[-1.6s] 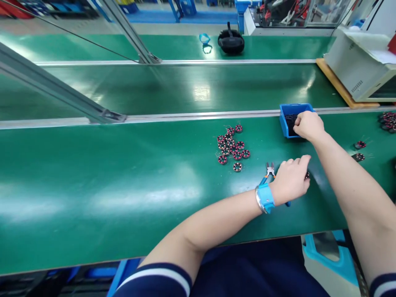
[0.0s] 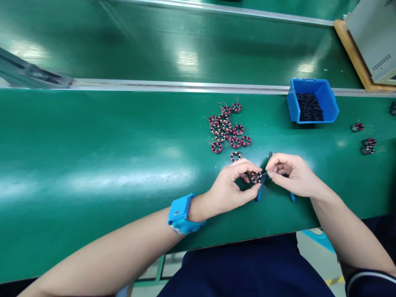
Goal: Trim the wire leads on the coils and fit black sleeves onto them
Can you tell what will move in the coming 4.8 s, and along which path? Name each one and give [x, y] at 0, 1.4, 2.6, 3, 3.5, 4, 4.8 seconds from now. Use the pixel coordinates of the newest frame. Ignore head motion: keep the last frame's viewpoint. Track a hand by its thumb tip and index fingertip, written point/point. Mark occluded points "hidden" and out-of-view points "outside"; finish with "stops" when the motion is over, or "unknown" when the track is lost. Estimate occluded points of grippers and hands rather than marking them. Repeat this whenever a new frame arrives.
black and copper wound ring coil: [256, 177] [255, 175] [234, 151] stops
red and black wound ring coil: [357, 127] [357, 127] [304, 149] [261, 168] [255, 166] [255, 169] [256, 169]
red and black wound ring coil: [369, 143] [369, 143] [314, 151] stops
black and copper wound ring coil: [368, 150] [368, 150] [312, 158] [317, 162] stops
left hand: [260, 185]/[264, 176] [261, 181]/[262, 174] [273, 201]/[274, 178] [268, 181]/[256, 169] [262, 176]/[257, 163] [266, 182]/[261, 166] [264, 182]/[261, 165]
right hand: [267, 177]/[269, 175] [265, 178]/[253, 174] [298, 152]/[310, 134] [255, 171]/[257, 147] [302, 110]/[301, 106] [302, 109]/[300, 107] [307, 103]/[309, 100]

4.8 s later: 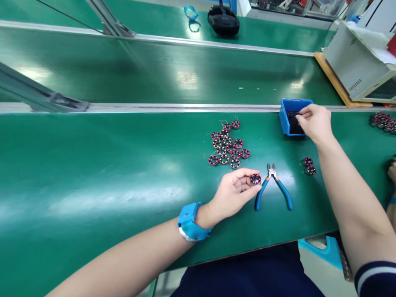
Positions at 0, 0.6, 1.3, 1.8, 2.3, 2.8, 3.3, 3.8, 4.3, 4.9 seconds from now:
red and black wound ring coil: [255, 179] [255, 181] [255, 181] [255, 180] [257, 184] [242, 169] [233, 162] stops
red and black wound ring coil: [308, 163] [308, 163] [308, 163] [308, 163] [308, 163] [308, 163] [305, 160] [252, 178] [249, 179] [249, 180]
left hand: [263, 190]/[259, 174] [263, 190]/[259, 179] [263, 190]/[260, 179] [262, 189]/[257, 179] [261, 191]/[258, 183] [252, 177]/[255, 161] [300, 162]/[309, 160] [256, 186]/[255, 178] [256, 187]/[250, 179] [256, 188]/[250, 180]
right hand: [296, 118]/[298, 116] [265, 168]/[267, 167] [264, 171]/[266, 168] [267, 179]/[259, 176] [263, 182]/[255, 183] [302, 122]/[299, 118] [297, 125]/[293, 119] [297, 123]/[291, 121] [264, 178]/[267, 174] [260, 178]/[265, 173]

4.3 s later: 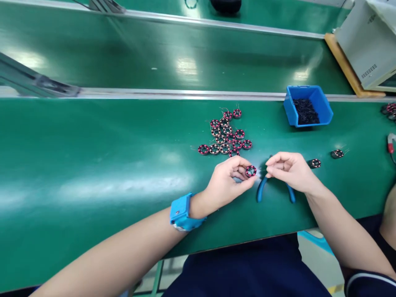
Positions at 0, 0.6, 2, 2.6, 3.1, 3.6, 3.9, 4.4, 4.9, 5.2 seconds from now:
red and black wound ring coil: [251, 171] [251, 172] [252, 175] [244, 167] [238, 162] stops
black and copper wound ring coil: [315, 163] [315, 163] [315, 163] [315, 163] [295, 170] [272, 177] [250, 167] [256, 172] [253, 173] [253, 173]
left hand: [257, 179]/[251, 171] [257, 180]/[251, 172] [256, 181]/[255, 176] [282, 173]/[291, 154] [309, 167]/[309, 167] [276, 182]/[281, 176] [257, 171]/[258, 167] [262, 173]/[259, 168] [261, 179]/[258, 171] [260, 179]/[258, 172]
right hand: [266, 170]/[269, 166] [261, 170]/[267, 166] [261, 174]/[253, 176] [299, 117]/[297, 112] [295, 115]/[292, 116] [291, 124]/[289, 129] [265, 159]/[265, 164] [266, 163]/[265, 167] stops

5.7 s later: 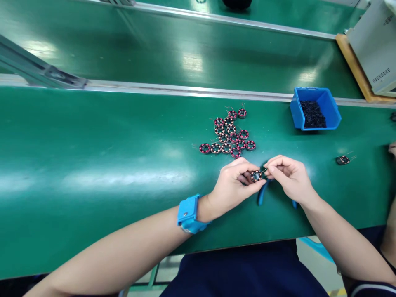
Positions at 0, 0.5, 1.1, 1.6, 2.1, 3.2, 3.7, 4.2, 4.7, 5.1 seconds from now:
black and copper wound ring coil: [256, 176] [257, 175] [257, 176] [258, 178] [253, 164] hidden [255, 157] stops
black and copper wound ring coil: [343, 160] [343, 160] [343, 160] [343, 160] [343, 160] [251, 164] [258, 170] [260, 177] stops
left hand: [264, 182]/[262, 174] [264, 183]/[262, 174] [264, 183]/[263, 173] [265, 184]/[259, 179] [258, 174]/[257, 159] [262, 175]/[256, 162] [264, 182]/[258, 167] [266, 186]/[269, 175] [266, 188]/[269, 178] [266, 188]/[267, 175]
right hand: [268, 168]/[268, 172] [268, 168]/[268, 172] [268, 175]/[262, 178] [267, 178]/[259, 180] [330, 161]/[356, 153] [301, 120]/[299, 118] [307, 117]/[302, 114] [272, 171]/[269, 168] [273, 172]/[271, 171] [272, 179]/[268, 171]

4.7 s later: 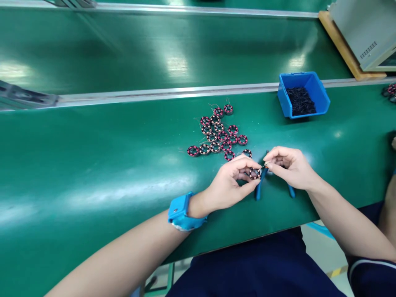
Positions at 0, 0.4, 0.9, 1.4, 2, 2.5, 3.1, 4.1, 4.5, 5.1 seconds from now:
black and copper wound ring coil: [255, 173] [256, 173] [258, 174] [259, 174] [251, 169] [232, 171] [233, 192] [302, 191] [282, 196] [264, 187]
blue-handled wire cutters: [269, 165] [269, 165] [269, 165] [269, 165] [269, 165] [277, 166] [279, 161] stops
left hand: [261, 183]/[263, 172] [260, 183]/[260, 169] [261, 184]/[260, 166] [262, 184]/[261, 161] [255, 176]/[255, 161] [238, 182]/[233, 155] [237, 214]/[221, 171] [309, 178]/[291, 184] [291, 192]/[274, 194] [253, 182]/[241, 188]
right hand: [267, 165]/[265, 164] [266, 173]/[261, 165] [269, 172]/[266, 176] [266, 171]/[263, 175] [271, 166]/[266, 153] [258, 184]/[256, 167] [239, 199]/[228, 193] [305, 194]/[310, 195] [283, 198]/[286, 200] [263, 192]/[266, 191]

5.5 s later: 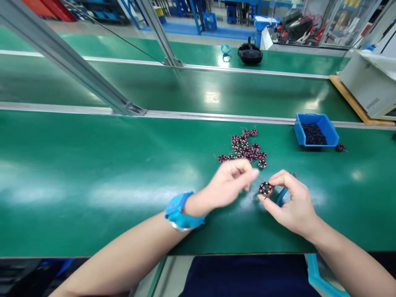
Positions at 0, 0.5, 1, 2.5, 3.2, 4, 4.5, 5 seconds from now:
black and copper wound ring coil: [266, 189] [264, 187] [255, 195] [251, 199] stops
blue-handled wire cutters: [291, 181] [291, 181] [286, 179] [276, 195] stops
left hand: [258, 167]/[245, 180] [273, 197]/[267, 184] [260, 204]/[259, 191] [258, 210]/[264, 196] stops
right hand: [265, 195]/[269, 192] [263, 192]/[267, 191] [278, 208]/[286, 180] [289, 211]/[290, 212] [290, 213]/[288, 212] [285, 207]/[284, 211] [289, 211]/[289, 212] [288, 210]/[294, 210]

